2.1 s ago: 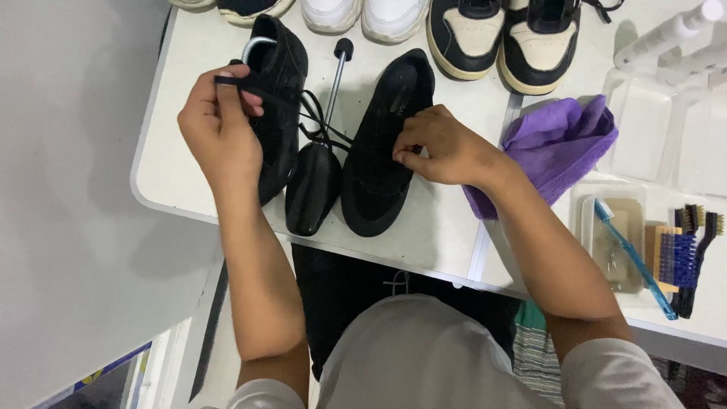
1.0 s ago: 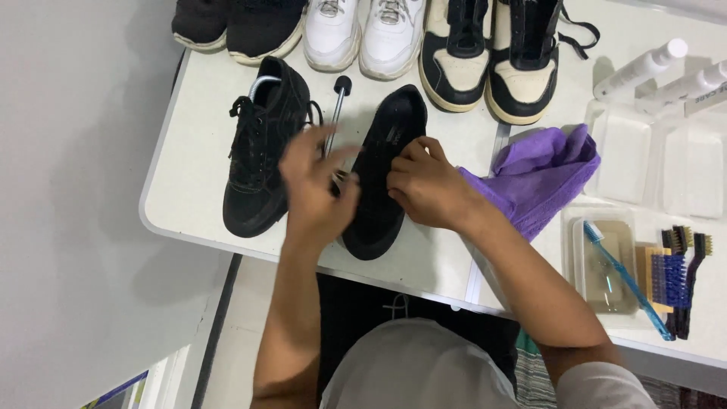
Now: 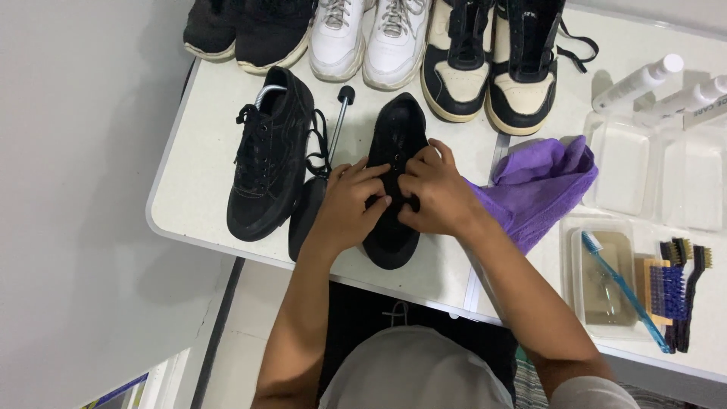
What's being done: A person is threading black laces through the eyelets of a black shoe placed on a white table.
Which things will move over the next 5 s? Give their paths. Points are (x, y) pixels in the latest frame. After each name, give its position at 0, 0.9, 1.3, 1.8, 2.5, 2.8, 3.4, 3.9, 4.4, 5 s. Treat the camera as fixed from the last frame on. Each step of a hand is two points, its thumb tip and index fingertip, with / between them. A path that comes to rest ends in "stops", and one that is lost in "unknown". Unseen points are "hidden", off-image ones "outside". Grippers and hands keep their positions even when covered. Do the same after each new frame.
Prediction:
black sneaker: (394, 180) (400, 183) (401, 182) (400, 183) (403, 183) (402, 185) (410, 183) stops
black shoelace: (320, 153) (323, 153) (323, 149) (351, 194) (310, 202) (287, 206) (427, 156) (481, 170) (449, 177) (446, 180)
left hand: (390, 195)/(382, 206) (387, 198)/(378, 211) (373, 193)/(366, 204) (301, 191)/(304, 209) (170, 212)/(175, 222) (91, 225)/(110, 233) (311, 204)/(312, 203) (397, 210)/(403, 199) (402, 193)/(398, 195) (408, 189)/(401, 207)
right hand: (405, 205)/(413, 199) (412, 194)/(414, 199) (418, 185)/(419, 194) (420, 183)/(417, 192) (429, 186)/(421, 194) (430, 193)/(423, 199) (506, 131)/(526, 132) (546, 104)/(556, 109) (428, 185)/(436, 185) (422, 183)/(433, 194)

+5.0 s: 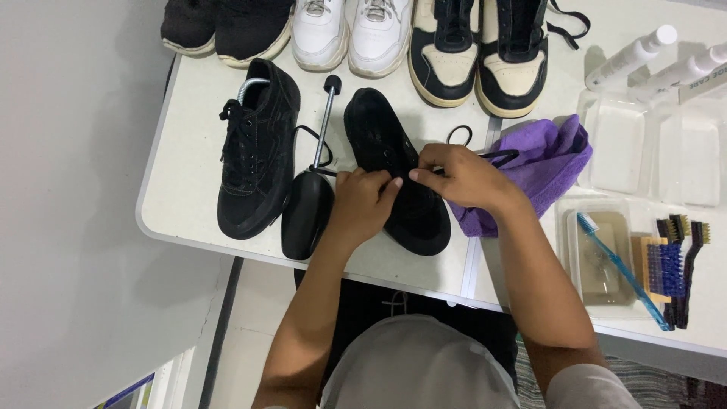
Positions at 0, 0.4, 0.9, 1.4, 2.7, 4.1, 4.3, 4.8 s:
black shoelace: (437, 168) (430, 167) (429, 164) (435, 151) (439, 145) (439, 145) (441, 141) (434, 159)
left hand: (399, 180)/(393, 198) (389, 183)/(389, 199) (367, 184)/(370, 199) (322, 169)/(327, 183) (252, 85)/(273, 105) (248, 88)/(272, 110) (267, 104)/(279, 113) (348, 155)/(343, 164)
right hand: (413, 173)/(424, 183) (417, 167)/(430, 180) (437, 131)/(438, 155) (457, 96)/(452, 122) outside/(532, 21) outside/(544, 26) (513, 9)/(517, 30) (423, 127)/(440, 129)

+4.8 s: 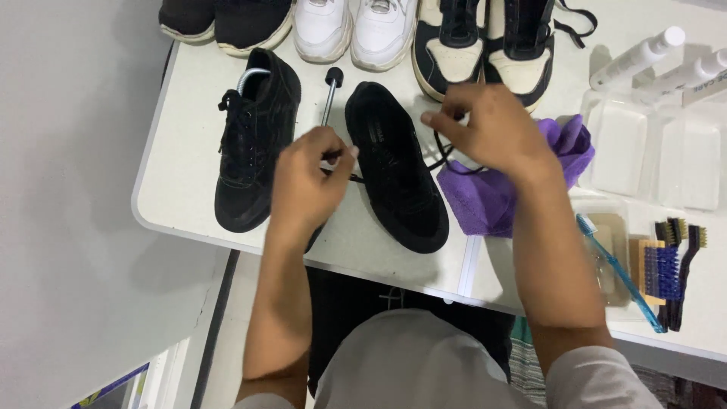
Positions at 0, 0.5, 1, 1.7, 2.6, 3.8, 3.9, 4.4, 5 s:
black shoelace: (440, 157) (425, 131) (425, 134) (412, 184) (405, 186) (430, 155) (432, 155) (434, 164) (430, 198)
left hand: (352, 150)/(347, 159) (397, 181)/(386, 184) (396, 185)/(389, 196) (387, 175)/(402, 194) (380, 198)/(392, 212) (329, 150)/(338, 160) (301, 151)/(306, 158) (263, 146)/(281, 153) (247, 180)/(271, 182)
right hand: (429, 124)/(446, 126) (413, 177)/(424, 175) (410, 170)/(419, 177) (424, 156)/(425, 173) (414, 160)/(411, 173) (468, 95)/(461, 117) (487, 89)/(479, 106) (513, 96)/(514, 113) (472, 152)/(482, 160)

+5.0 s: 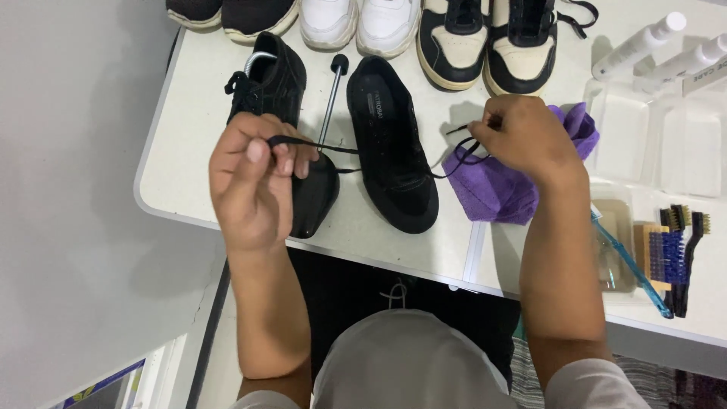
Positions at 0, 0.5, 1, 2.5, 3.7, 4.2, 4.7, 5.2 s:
black shoelace: (437, 173) (435, 171) (352, 111) (469, 160) hidden (466, 126) (459, 121) (457, 133)
left hand: (258, 142)/(281, 148) (274, 155)/(288, 153) (328, 135)/(343, 75) (389, 119)/(397, 99) (400, 157)/(407, 159) (391, 166)/(397, 173) (389, 154)/(388, 157) (358, 162)/(351, 178)
right hand: (478, 134)/(487, 142) (501, 114)/(505, 105) (359, 161)/(365, 120) (506, 205)/(467, 191) unknown

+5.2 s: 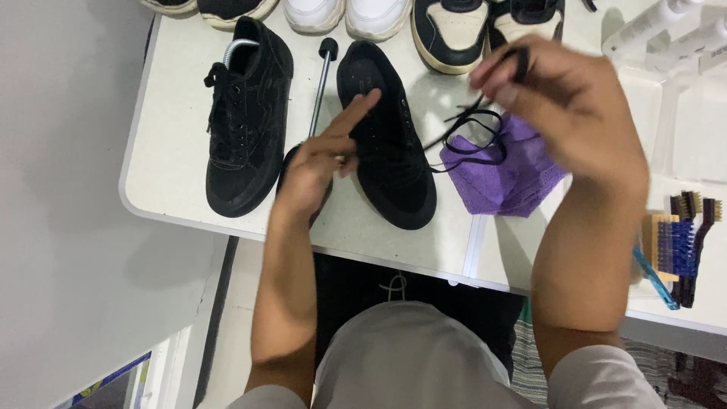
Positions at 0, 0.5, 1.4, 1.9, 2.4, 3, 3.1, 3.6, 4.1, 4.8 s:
black sneaker: (387, 135) (387, 135) (388, 140) (389, 144) (393, 167) (394, 156) (393, 153) (387, 142) stops
black shoelace: (454, 127) (372, 167) (450, 130) (454, 140) (459, 151) (450, 133) (451, 136) (457, 136) (442, 162) (371, 175)
left hand: (348, 160)/(341, 177) (217, 183)/(236, 194) (371, 143)/(387, 127) (368, 151)/(379, 136) (428, 167)/(428, 120) (413, 155)/(421, 133) (407, 157)/(417, 135) (396, 170)/(406, 157) (368, 169)/(377, 152) (254, 162)/(265, 130)
right hand: (497, 94)/(492, 95) (421, 163)/(430, 161) (569, 68)/(546, 90) unknown

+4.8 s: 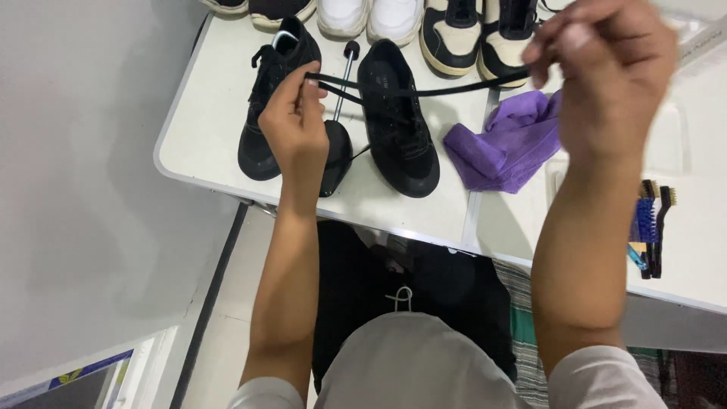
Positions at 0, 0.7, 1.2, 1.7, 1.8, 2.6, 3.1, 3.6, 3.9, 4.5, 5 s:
black shoelace: (403, 93) (362, 112) (364, 136) (364, 125) (364, 121) (380, 109) (381, 118) (370, 131) (383, 125) (395, 135) (388, 150)
left hand: (309, 85)/(318, 66) (298, 99)/(308, 84) (314, 110)/(334, 106) (316, 116)/(344, 113) (311, 115)/(331, 110) (370, 113)/(373, 99) (379, 117)/(384, 111) (376, 113)/(378, 117) (383, 114)/(384, 125) (381, 124)/(384, 128) (379, 107)/(377, 120)
right hand: (567, 30)/(564, 28) (428, 95)/(427, 100) (412, 116)/(411, 115) (416, 92)/(414, 90) (425, 79)/(422, 81) (386, 113)/(385, 93) (384, 112)/(381, 93) (396, 122)/(393, 126) (396, 121)/(392, 129) (401, 129)/(389, 130) (398, 127)/(391, 130)

